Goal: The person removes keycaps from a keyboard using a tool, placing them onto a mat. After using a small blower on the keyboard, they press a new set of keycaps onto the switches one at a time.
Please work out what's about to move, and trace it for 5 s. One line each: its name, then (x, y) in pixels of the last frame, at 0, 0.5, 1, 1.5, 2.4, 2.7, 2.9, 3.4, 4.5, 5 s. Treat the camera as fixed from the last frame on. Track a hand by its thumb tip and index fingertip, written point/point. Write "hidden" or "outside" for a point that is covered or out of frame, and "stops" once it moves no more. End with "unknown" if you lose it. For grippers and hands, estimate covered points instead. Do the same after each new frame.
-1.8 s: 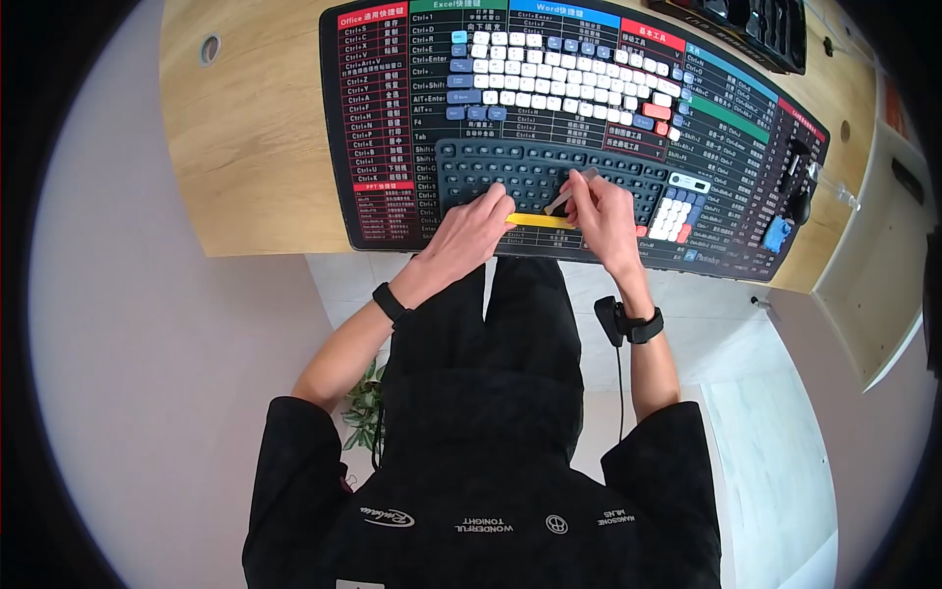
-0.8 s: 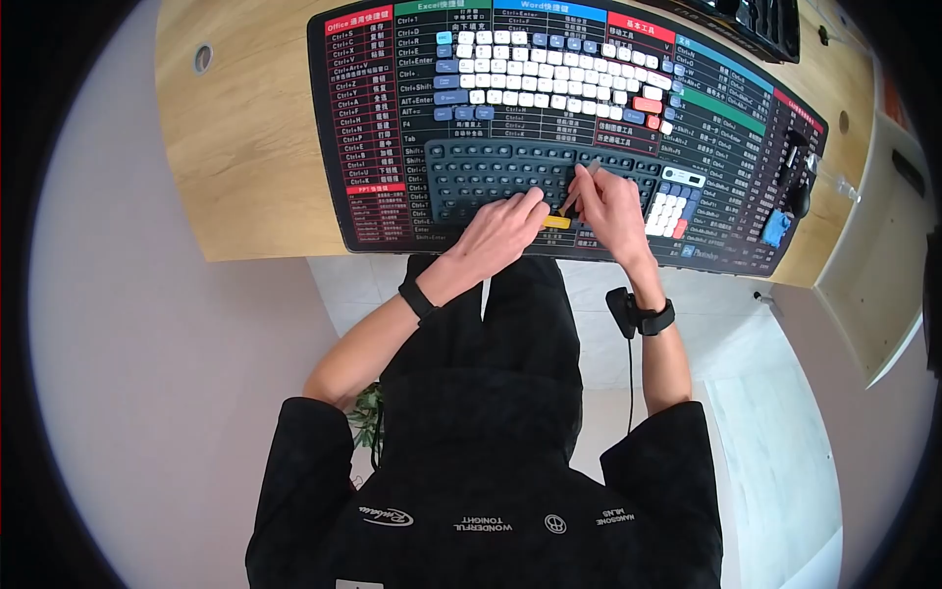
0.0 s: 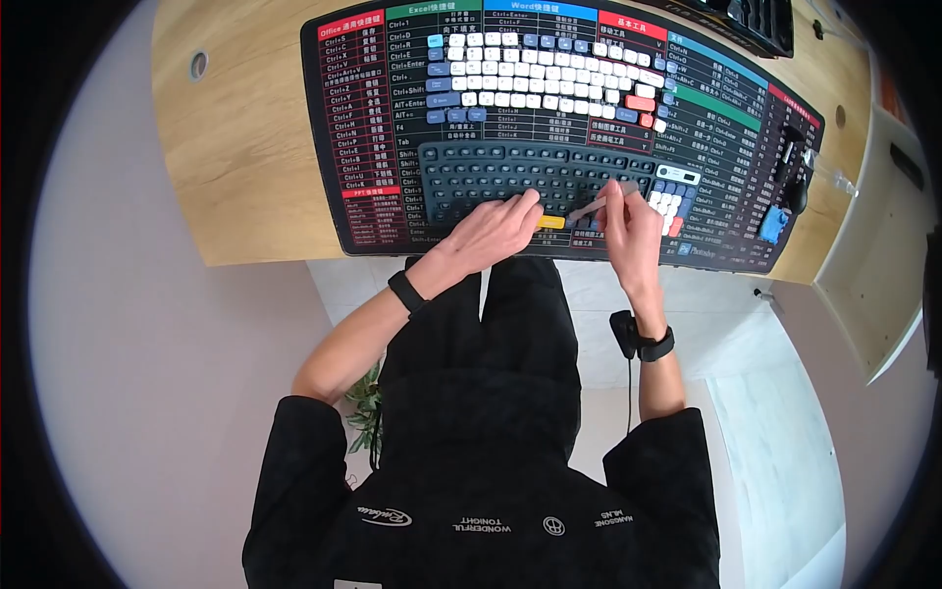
metal tweezers: (598, 205) (599, 234) (592, 244) (604, 261) (627, 199) (589, 180) (581, 168) (597, 123) (589, 127) (635, 151)
yellow spacebar keycap: (542, 221) (542, 221) (540, 219) (535, 217) (509, 192) (527, 190) (521, 175) (531, 123) stops
left hand: (526, 225)/(523, 213) (530, 227)/(525, 215) (532, 228)/(529, 211) (530, 229)/(533, 209) (516, 182)/(522, 184) (517, 205)/(518, 179) (511, 192)/(512, 165) (522, 195)/(516, 136) (529, 187)/(515, 124) (524, 200)/(518, 139)
right hand: (611, 185)/(600, 201) (607, 230)/(591, 226) (610, 242)/(584, 236) (607, 256)/(593, 241) (616, 188)/(598, 217) (557, 177)/(563, 200) (548, 165)/(554, 182) (575, 121)/(585, 135) (582, 127)/(590, 142) (619, 147)/(614, 165)

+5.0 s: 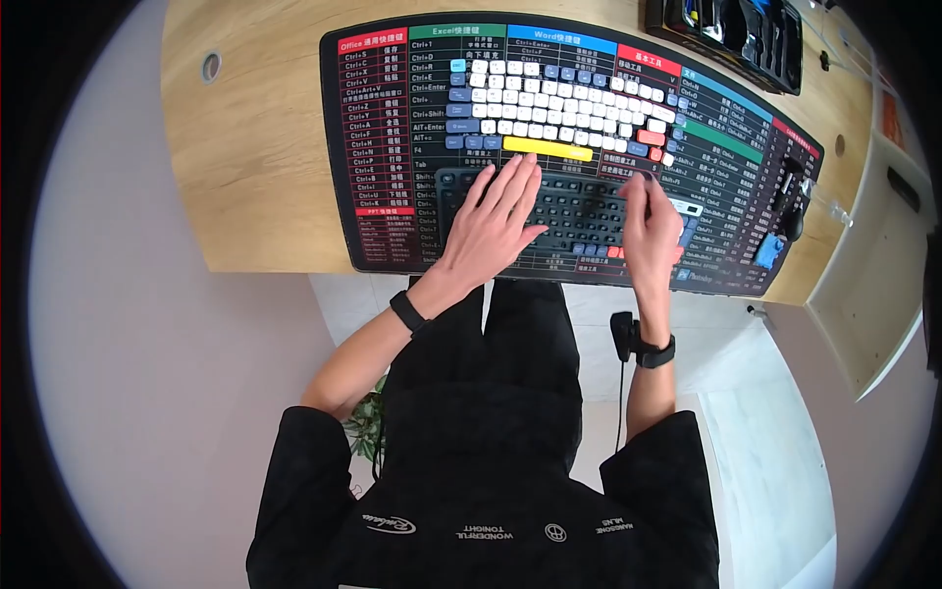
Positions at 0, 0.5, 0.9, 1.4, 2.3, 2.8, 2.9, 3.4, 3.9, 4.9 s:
metal tweezers: (646, 187) (620, 294) (599, 276) (628, 293) (621, 174) (612, 155) stops
blue keycap: (578, 249) (578, 249) (579, 247) (584, 246) (601, 177) (600, 158) stops
left hand: (537, 229)/(536, 171) (570, 267)/(572, 248) (577, 258)/(578, 243) (580, 252)/(585, 240) (599, 191)/(606, 171) (581, 195)/(582, 150) (580, 198)/(579, 150) (572, 202)/(578, 152) (555, 202)/(559, 153) unknown
right hand: (631, 183)/(625, 199) (622, 292)/(612, 277) (603, 289)/(600, 272) (654, 261)/(631, 270) (612, 178)/(615, 182) (608, 158)/(615, 165) stops

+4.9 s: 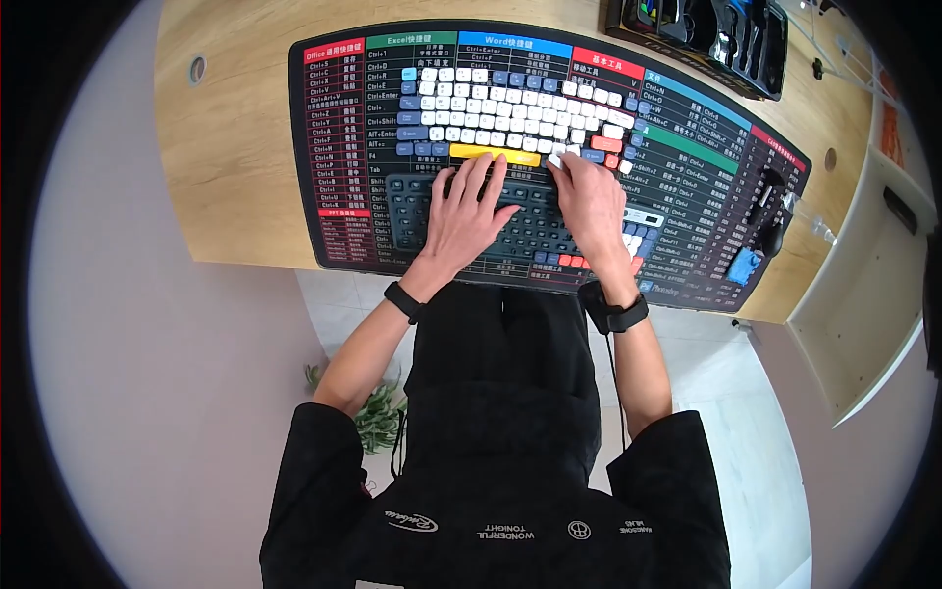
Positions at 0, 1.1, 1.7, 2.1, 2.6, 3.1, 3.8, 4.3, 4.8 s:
metal tweezers: (556, 162) (564, 288) (597, 281) (594, 197) (581, 169) (576, 166) hidden hidden hidden
blue keycap: (540, 258) (541, 258) (548, 243) (565, 200) (562, 168) (564, 167) (567, 164) hidden hidden
right hand: (557, 167)/(566, 172) (564, 297)/(566, 283) (616, 252)/(597, 267) (578, 202)/(585, 210) (571, 169)/(578, 177) (570, 166)/(578, 176) (582, 184)/(580, 164) (590, 189)/(588, 171) (596, 188)/(596, 169)

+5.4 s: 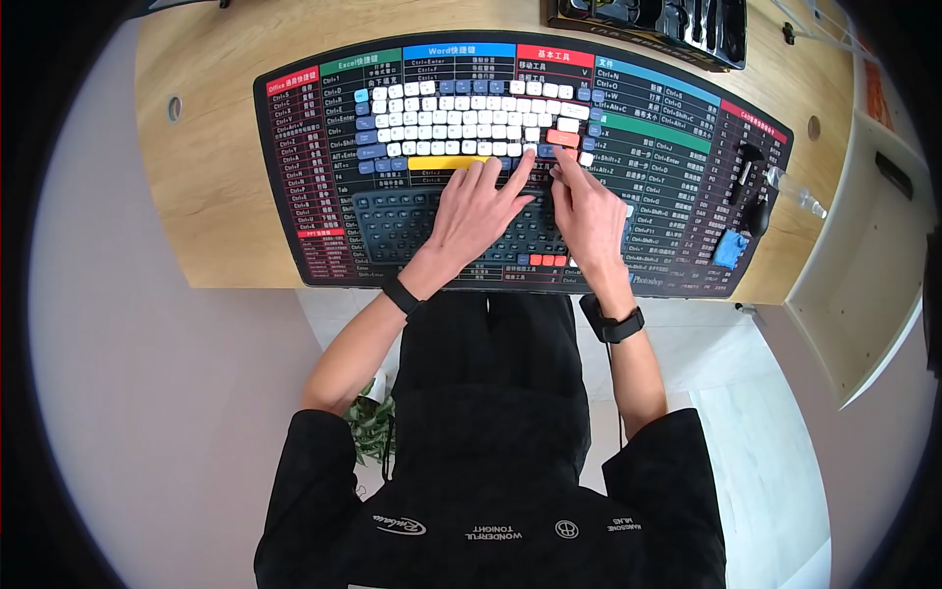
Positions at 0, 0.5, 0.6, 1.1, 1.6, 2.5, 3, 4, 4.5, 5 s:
metal tweezers: hidden (579, 211) (589, 250) (550, 289) (565, 279) (562, 183) (553, 166) (568, 249) (573, 290) (563, 285)
blue keycap: (523, 259) (523, 259) (523, 259) (523, 259) (523, 261) (539, 188) (539, 167) stops
left hand: (524, 199)/(533, 152) (511, 214)/(514, 182) (505, 236)/(501, 218) (520, 269)/(518, 248) (518, 269)/(521, 254) (528, 209)/(531, 185) (528, 207)/(533, 173) (523, 217)/(526, 185) (535, 270)/(532, 251) (533, 266)/(532, 257)
right hand: (558, 178)/(560, 152) (576, 214)/(570, 210) (598, 235)/(584, 233) (552, 301)/(552, 286) (586, 279)/(561, 274) (545, 188)/(553, 194) (547, 167)/(555, 174) (584, 184)/(588, 196) (584, 295)/(577, 282) (563, 294)/(559, 281)

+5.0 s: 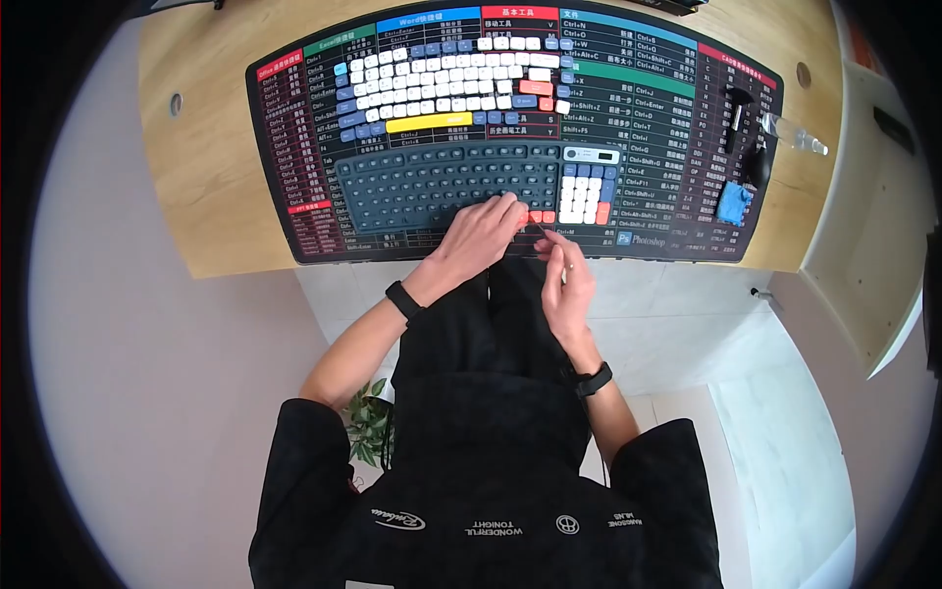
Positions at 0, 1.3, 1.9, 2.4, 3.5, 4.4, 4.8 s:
metal tweezers: (551, 239) (547, 121) (538, 115) (539, 114) (561, 233) (564, 148) (557, 120)
orange keycap: (524, 218) (532, 124) stops
orange keycap: (536, 216) (536, 216) (536, 216) (536, 216) (537, 216) (542, 159) (543, 123)
left hand: (518, 222)/(516, 213) (514, 154)/(515, 129) (519, 157)/(522, 122) (516, 157)/(521, 120) (530, 223)/(526, 214) (538, 169)/(535, 149) (531, 153)/(529, 124)
right hand: (551, 248)/(546, 234) (535, 120)/(547, 131) (534, 116)/(548, 128) (537, 115)/(552, 129) (577, 241)/(564, 230) (551, 153)/(561, 160) (549, 119)/(560, 128)

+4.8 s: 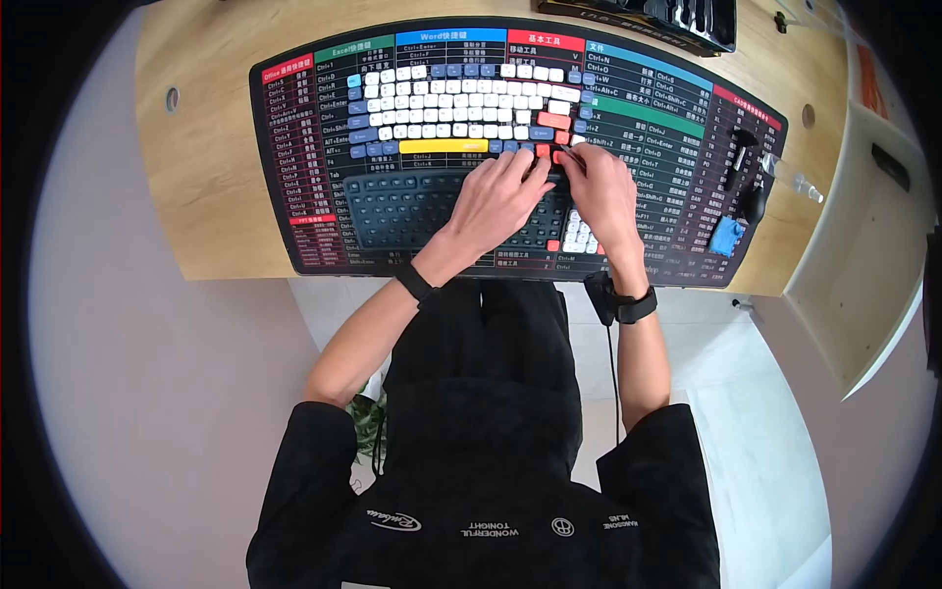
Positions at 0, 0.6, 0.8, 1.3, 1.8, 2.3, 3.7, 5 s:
metal tweezers: (573, 156) (573, 155) (574, 155) (574, 214) (572, 268) (601, 263) (603, 157) (606, 138)
orange keycap: (553, 246) (553, 246) (553, 246) (553, 246) (554, 247) (552, 247) (588, 160) (576, 153)
left hand: (545, 188)/(546, 160) (547, 193)/(551, 157) (547, 191)/(557, 155) (546, 262)/(542, 242) (550, 253)/(546, 244) (545, 251)/(545, 243) (566, 203)/(568, 170) (571, 196)/(581, 154)
right hand: (565, 155)/(574, 164) (567, 153)/(575, 164) (568, 154)/(576, 164) (627, 253)/(608, 255) (579, 283)/(576, 266) (626, 258)/(597, 258) (590, 160)/(599, 164) (595, 140)/(596, 143)

